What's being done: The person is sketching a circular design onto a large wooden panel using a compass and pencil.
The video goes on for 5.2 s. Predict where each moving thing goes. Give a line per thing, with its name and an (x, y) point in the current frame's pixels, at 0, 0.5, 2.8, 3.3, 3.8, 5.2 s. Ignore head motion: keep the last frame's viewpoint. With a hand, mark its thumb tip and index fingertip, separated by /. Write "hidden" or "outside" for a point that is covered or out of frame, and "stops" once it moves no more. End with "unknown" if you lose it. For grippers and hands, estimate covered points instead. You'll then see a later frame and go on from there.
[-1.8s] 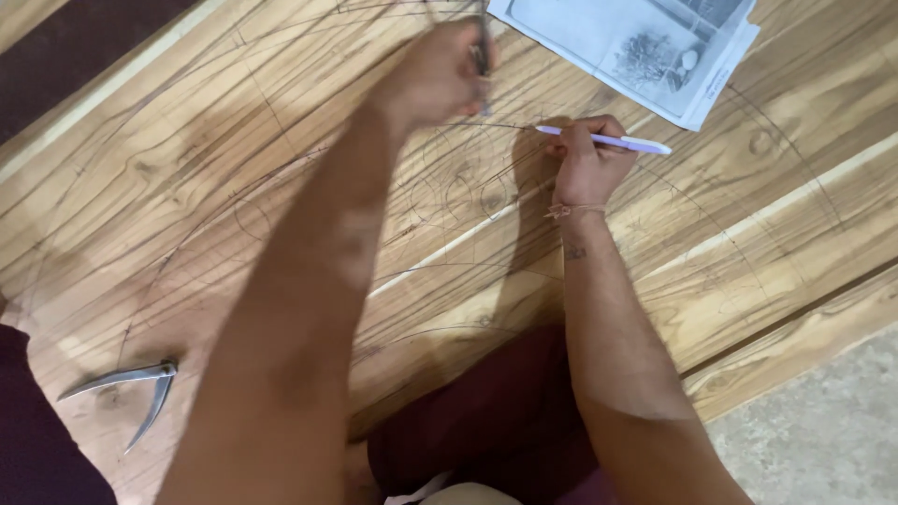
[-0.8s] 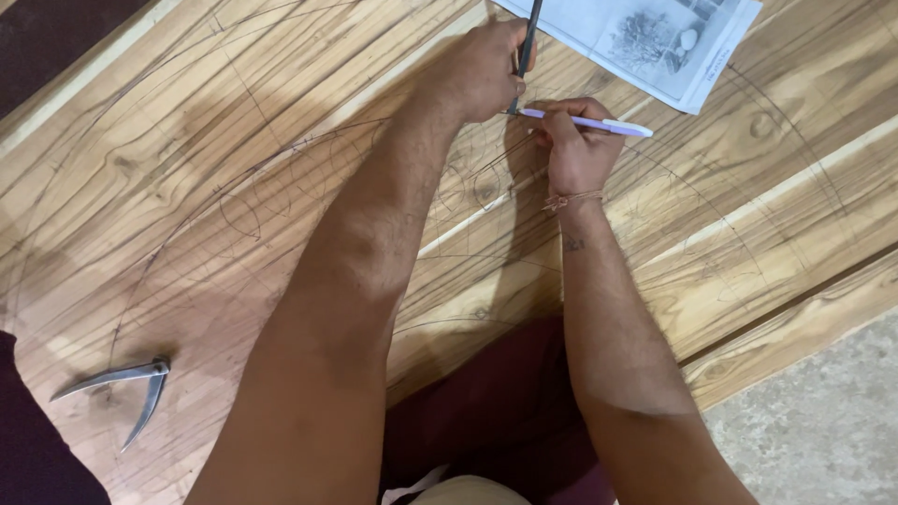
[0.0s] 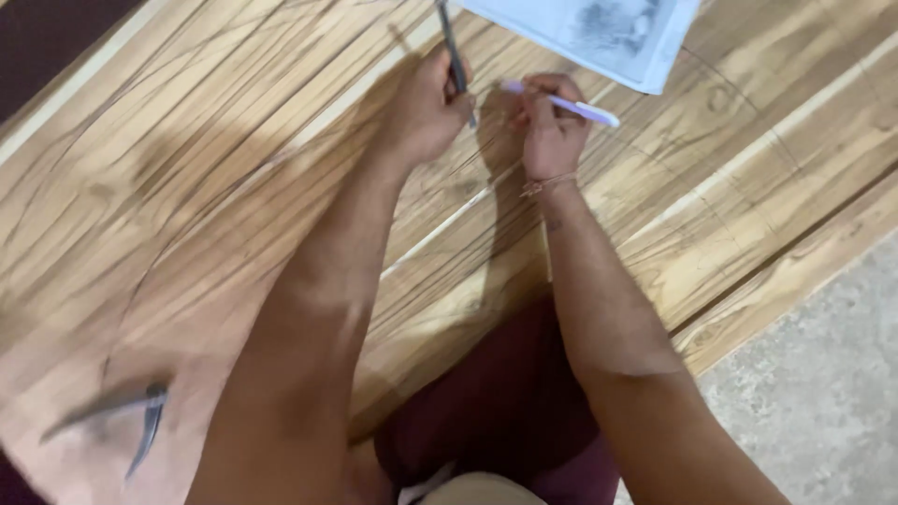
light purple pen: (561, 102) (388, 250) hidden hidden outside (678, 82)
slim steel chisel: (455, 59) outside outside outside hidden (436, 7)
left hand: (467, 104)/(464, 93) outside outside outside unknown
right hand: (526, 90)/(524, 85) (369, 255)/(360, 226) (659, 240)/(712, 152) (818, 481)/(831, 451) outside (639, 77)/(640, 71)

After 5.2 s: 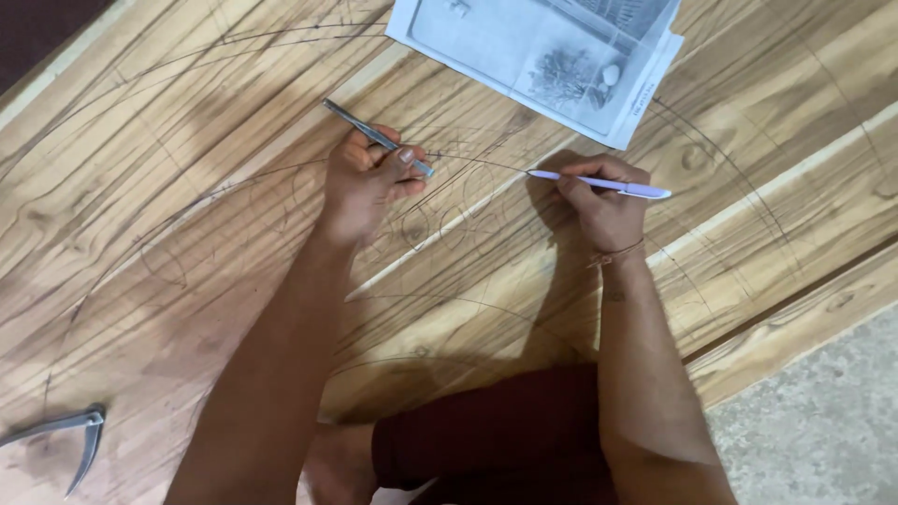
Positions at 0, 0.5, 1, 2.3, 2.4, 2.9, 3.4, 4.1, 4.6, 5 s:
light purple pen: (599, 184) (588, 183) (608, 176) (561, 133) (623, 143) (627, 160) (635, 164) (646, 162) stops
metal divider compass: (70, 438) (70, 438) (70, 438) (70, 438) (70, 438) (117, 380) (147, 374) (474, 149) (486, 127) (542, 138)
slim steel chisel: (379, 137) (371, 141) (376, 140) hidden hidden (66, 415) (57, 437) (394, 72) (425, 48) (536, 70)
left hand: (407, 151)/(395, 137) (402, 153)/(391, 142) (406, 151)/(396, 143) (101, 342)/(57, 350) (53, 365)/(49, 363) (125, 389)/(115, 395) (151, 392)/(136, 370) (427, 121)/(404, 115) (448, 105)/(429, 88) (487, 118)/(493, 95)
right hand: (566, 178)/(566, 173) (557, 178)/(557, 174) (571, 170)/(572, 166) (553, 133)/(554, 127) (594, 136)/(600, 129) (593, 142)/(596, 142) (604, 145)/(609, 145) (612, 142)/(615, 140) (614, 140)/(616, 140) (624, 136)/(625, 134)

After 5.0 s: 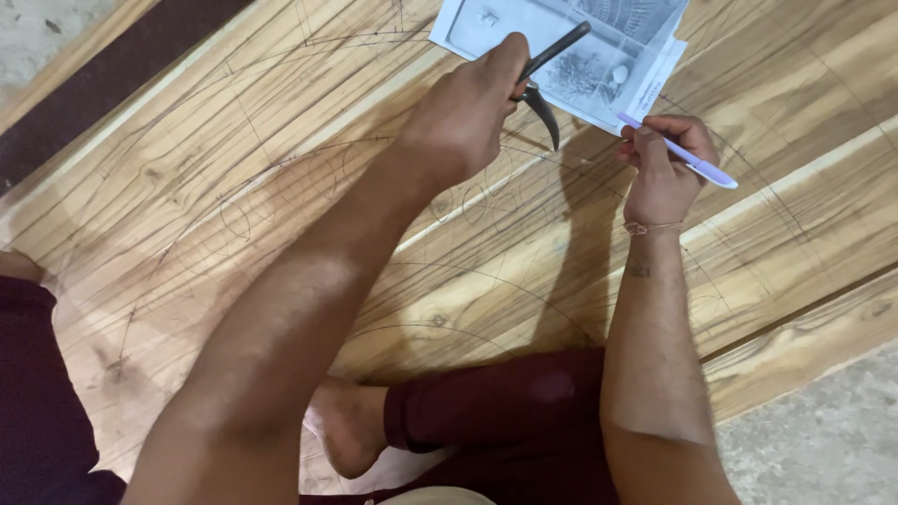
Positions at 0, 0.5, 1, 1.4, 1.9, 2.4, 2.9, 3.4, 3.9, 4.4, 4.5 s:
light purple pen: (678, 150) (675, 152) (670, 151) (666, 150) (663, 151) (664, 151) (664, 151) (666, 151) (663, 150) (597, 156) (589, 155)
metal divider compass: (537, 107) (536, 90) (406, 86) (363, 82) (371, 81) (352, 80) (349, 82) (392, 107) (398, 106) (394, 102) (391, 100)
slim steel chisel: (544, 56) (534, 28) (390, 24) (346, 22) (352, 24) (326, 22) (314, 26) (379, 58) (375, 58) stops
left hand: (502, 101)/(506, 79) (499, 76)/(501, 56) (393, 79)/(375, 52) (359, 79)/(337, 56) (363, 77)/(344, 55) (349, 81)/(326, 62) (344, 80)/(319, 67) (377, 98)/(365, 83) (379, 101)/(365, 80) stops
right hand: (648, 126)/(649, 125) (644, 127)/(648, 126) (636, 128)/(640, 127) (634, 128)/(640, 124) (631, 129)/(636, 126) (632, 130)/(636, 126) (634, 129)/(638, 126) (631, 126)/(638, 127) (632, 125)/(635, 125) (569, 145)/(568, 136) (565, 148)/(562, 137)

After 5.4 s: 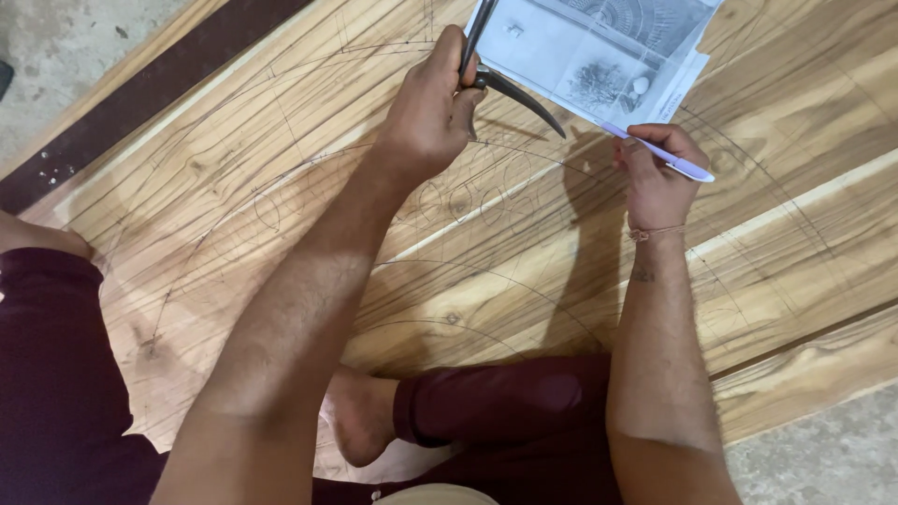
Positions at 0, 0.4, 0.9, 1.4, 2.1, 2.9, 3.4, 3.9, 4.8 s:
light purple pen: (657, 151) (658, 151) (659, 153) (647, 158) (624, 165) (637, 157) (650, 165) (647, 166) (643, 167)
metal divider compass: (507, 90) (507, 91) (508, 93) (541, 113) (557, 116) (344, 84) (353, 77) stops
slim steel chisel: (474, 35) (478, 39) (481, 41) (533, 67) (555, 72) (287, 120) (552, 109) (583, 107) (591, 111)
left hand: (478, 89)/(465, 74) (480, 92)/(471, 69) (481, 93)/(476, 75) (506, 104)/(508, 84) (521, 101)/(526, 92) (320, 102)/(317, 104) (566, 126)/(562, 117) (592, 132)/(582, 123) (596, 136)/(586, 131)
right hand: (631, 137)/(631, 132) (632, 135)/(633, 131) (632, 138)/(633, 132) (622, 149)/(622, 147) (598, 165)/(596, 161) (616, 147)/(613, 146) (624, 159)/(625, 156) (619, 164)/(618, 164) (618, 164)/(615, 163)

